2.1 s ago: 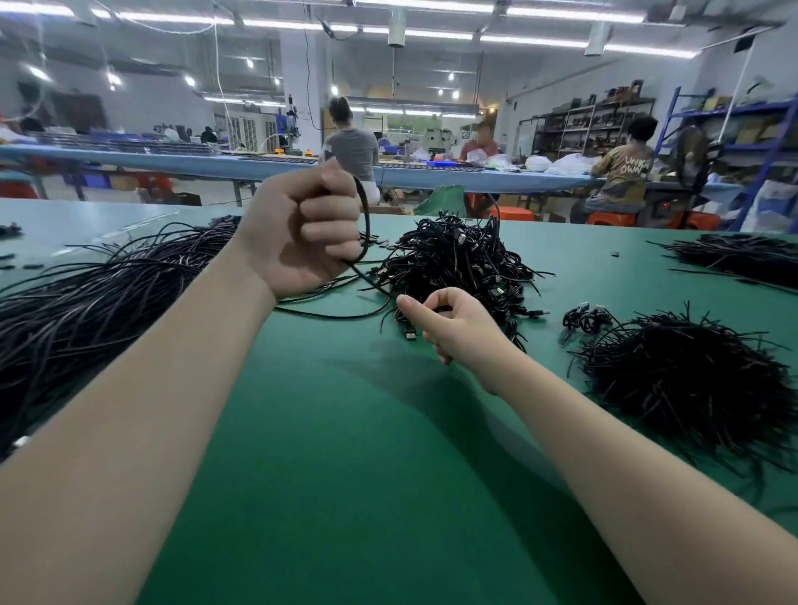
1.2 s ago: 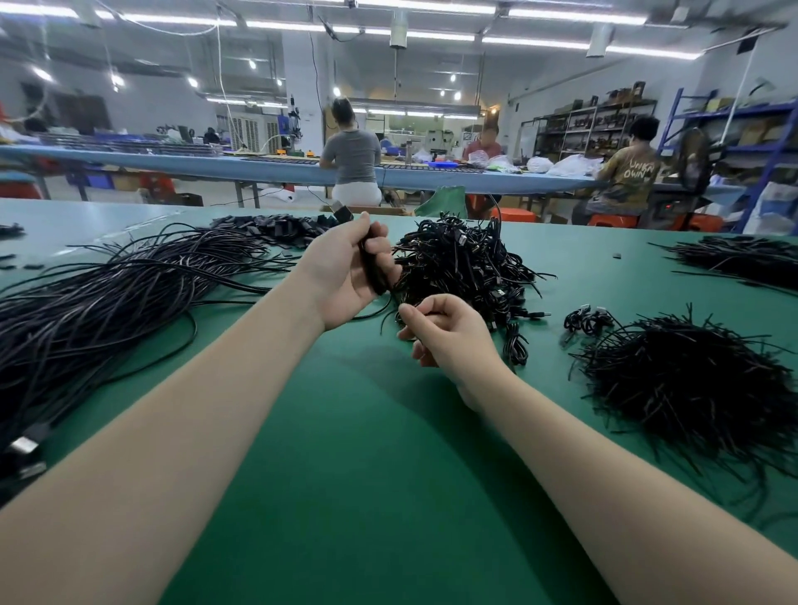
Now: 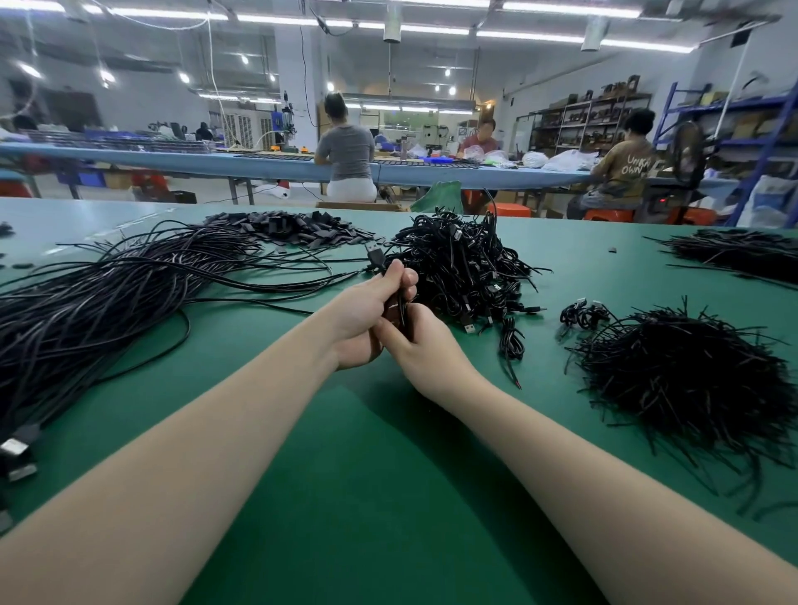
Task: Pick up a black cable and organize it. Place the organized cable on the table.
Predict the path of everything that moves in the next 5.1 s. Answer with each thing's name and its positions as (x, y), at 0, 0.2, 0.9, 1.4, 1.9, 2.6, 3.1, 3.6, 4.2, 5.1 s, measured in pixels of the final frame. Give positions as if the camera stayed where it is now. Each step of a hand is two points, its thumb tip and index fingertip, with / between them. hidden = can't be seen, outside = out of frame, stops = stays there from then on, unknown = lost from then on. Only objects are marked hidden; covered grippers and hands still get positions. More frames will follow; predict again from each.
black USB cable: (399, 309) (398, 307) (419, 324) (454, 324) (403, 313) (396, 310) (392, 315) (402, 312) (480, 352) (396, 315)
black twist tie: hidden hidden hidden hidden hidden hidden (538, 231) (397, 303) (464, 322) (397, 305)
left hand: (399, 263)/(409, 286) (398, 261)/(410, 286) (417, 323)/(412, 312) (458, 321)/(457, 344) (409, 310)/(392, 340) (403, 304)/(392, 334) (396, 299)/(399, 325) (405, 314)/(402, 330) (464, 344)/(441, 349) (391, 292)/(394, 312)
right hand: (375, 317)/(390, 329) (381, 308)/(391, 325) (423, 324)/(438, 334) (479, 294)/(484, 304) (620, 304)/(634, 302) (631, 311)/(635, 309) (539, 208)/(536, 201) (397, 291)/(390, 289) (465, 327)/(458, 311) (398, 306)/(394, 315)

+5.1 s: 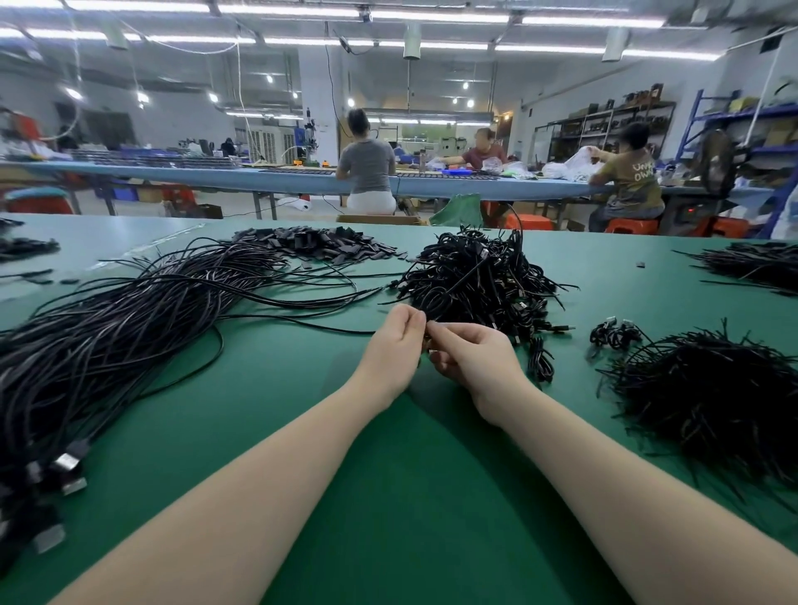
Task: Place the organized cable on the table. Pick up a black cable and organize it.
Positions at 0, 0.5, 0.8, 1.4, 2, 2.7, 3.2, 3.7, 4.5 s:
black USB cable: (424, 334) (422, 353) (410, 324) (425, 316) (429, 314) (446, 318) (431, 317) (407, 315) (431, 283)
black twist tie: (425, 324) (436, 323) (417, 322) (430, 310) (435, 312) (449, 310) (436, 311) (388, 289) hidden
left hand: (418, 311)/(422, 332) (434, 315)/(433, 342) (413, 304)/(397, 331) (432, 298)/(421, 278) (434, 312)/(439, 309) (436, 332)/(452, 302) (436, 309)/(436, 314) (414, 320)/(409, 326) (393, 339)/(398, 327)
right hand: (426, 326)/(422, 335) (445, 327)/(448, 337) (423, 327)/(427, 336) (441, 308)/(436, 317) (444, 315)/(436, 314) (460, 310)/(452, 308) (454, 305)/(451, 314) (425, 338)/(419, 315) (426, 282)/(424, 267)

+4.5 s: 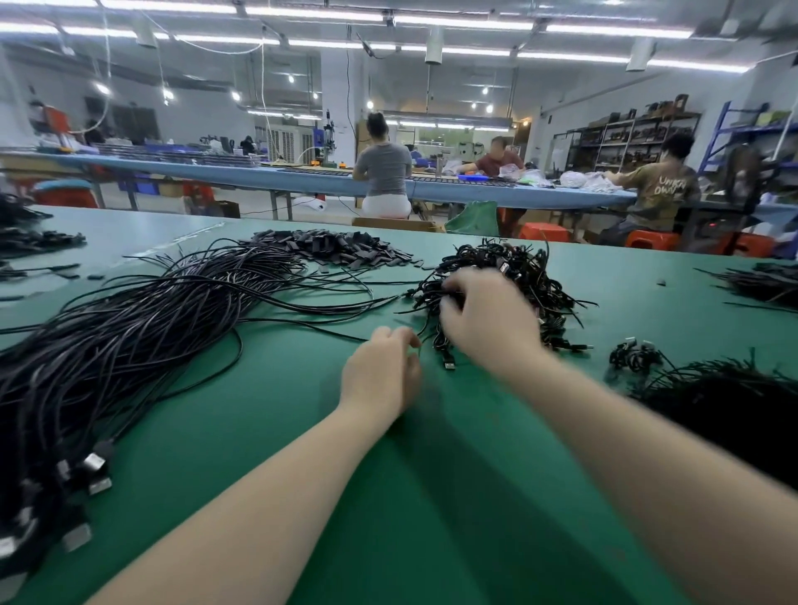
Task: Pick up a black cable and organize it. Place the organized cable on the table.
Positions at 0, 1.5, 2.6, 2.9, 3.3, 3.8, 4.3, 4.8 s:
black USB cable: hidden (198, 193) (577, 353) (579, 377) (455, 354) (439, 326) (437, 299) (413, 316)
left hand: (410, 351)/(415, 339) (258, 11)/(273, 13) (463, 325)/(459, 328) (470, 287)/(458, 306) (428, 226)/(469, 260) (409, 199)/(437, 223) (434, 257)/(472, 316) (454, 286)/(447, 365)
right hand: (447, 296)/(445, 281) (425, 369)/(427, 345) (455, 333)/(456, 290) (482, 304)/(480, 327) (436, 318)/(420, 335) (462, 344)/(450, 378) (453, 294)/(448, 322) (455, 299)/(499, 344)

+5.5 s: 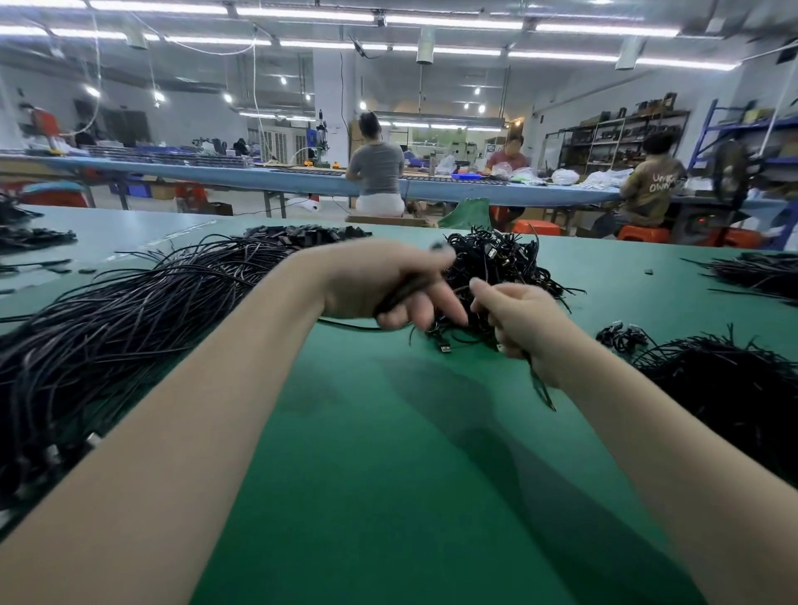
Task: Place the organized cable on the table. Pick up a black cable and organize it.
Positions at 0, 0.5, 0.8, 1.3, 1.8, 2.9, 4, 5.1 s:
black USB cable: (405, 289) (413, 267) (432, 303) (440, 317) (434, 309) (448, 329) (413, 326) (431, 334)
black twist tie: hidden hidden hidden hidden hidden hidden (670, 311) (432, 326)
left hand: (455, 249)/(457, 316) (420, 209)/(436, 226) (450, 250)/(452, 272) (448, 266)/(461, 290) (444, 270)/(460, 295) (417, 337)/(422, 340) (418, 325)/(403, 351) (434, 337)/(417, 338)
right hand: (468, 278)/(469, 312) (420, 306)/(404, 330) (443, 298)/(436, 305) (448, 295)/(428, 321) (421, 315)/(437, 339) (453, 321)/(468, 327) (644, 283)/(665, 291) (436, 319)/(435, 323)

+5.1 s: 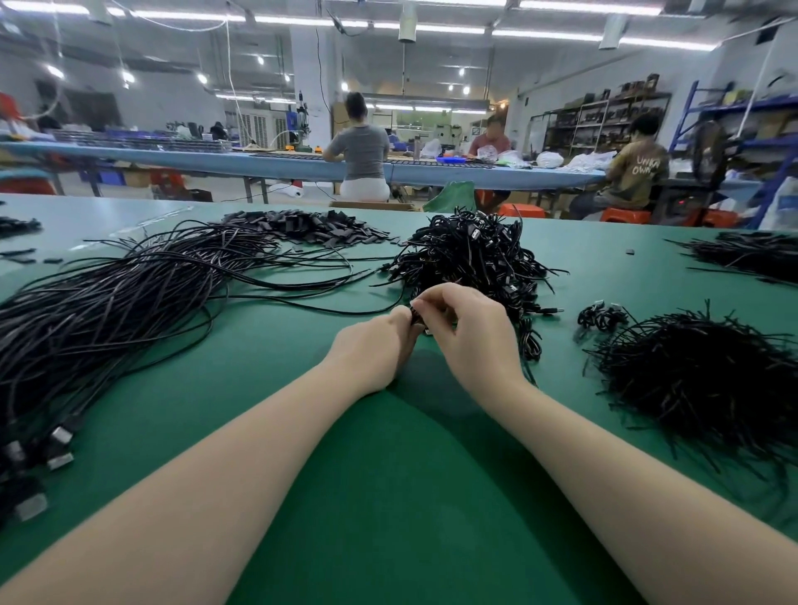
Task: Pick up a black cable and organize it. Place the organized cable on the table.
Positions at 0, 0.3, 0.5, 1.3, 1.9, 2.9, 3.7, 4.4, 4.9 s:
black USB cable: (415, 317) (460, 331) (482, 345) (413, 330) (414, 328) (415, 301) (426, 291) (439, 317) (425, 306)
black twist tie: (415, 308) (448, 311) (470, 328) (427, 307) (425, 308) (425, 301) (434, 293) (443, 306) (430, 302)
left hand: (418, 320)/(402, 322) (424, 337)/(418, 335) (456, 335)/(442, 341) (424, 294)/(435, 310) (422, 296)/(434, 309) (427, 298)/(432, 293) (434, 310)/(439, 298) (436, 322)/(451, 293) (427, 292)/(420, 277)
right hand: (419, 301)/(418, 304) (440, 301)/(457, 309) (464, 319)/(474, 334) (427, 304)/(426, 319) (422, 314)/(418, 319) (425, 305)/(425, 315) (448, 293)/(440, 291) (455, 300)/(449, 296) (452, 305)/(448, 307)

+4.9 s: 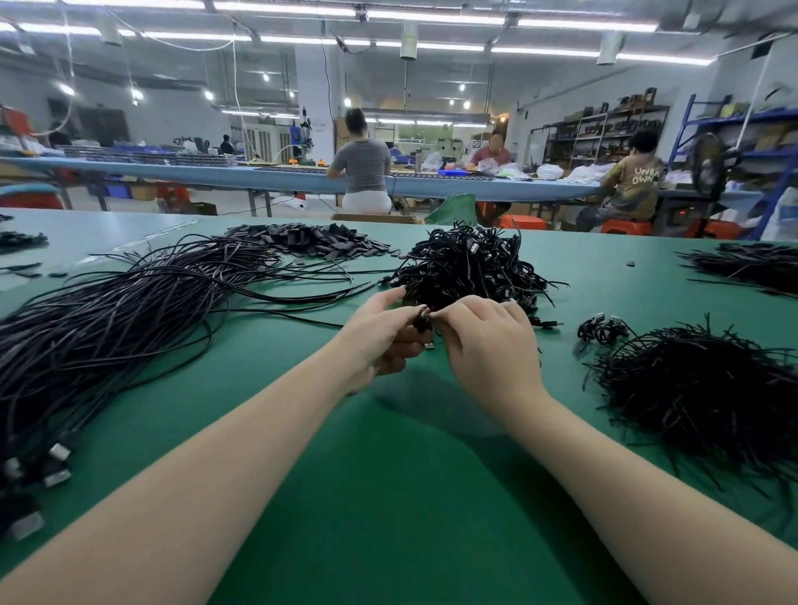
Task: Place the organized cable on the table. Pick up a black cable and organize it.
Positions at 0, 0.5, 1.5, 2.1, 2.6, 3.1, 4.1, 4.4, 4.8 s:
black USB cable: (424, 321) (426, 316) (498, 160) hidden hidden hidden hidden hidden hidden
black USB cable: hidden hidden hidden hidden hidden (220, 188) (437, 286) (397, 294) (380, 315)
left hand: (425, 307)/(419, 292) (430, 317)/(433, 311) (413, 337)/(424, 338) (366, 339)/(384, 331) (124, 290)/(118, 287) (192, 35)/(192, 55) (387, 269)/(376, 285) (351, 242)/(350, 258) (349, 241)/(372, 253)
right hand: (451, 320)/(446, 322) (448, 318)/(440, 313) (495, 161)/(502, 160) (411, 359)/(419, 344) (413, 355)/(414, 352) (413, 356)/(416, 345) (451, 298)/(450, 307) (413, 315)/(407, 326) (398, 334)/(393, 343)

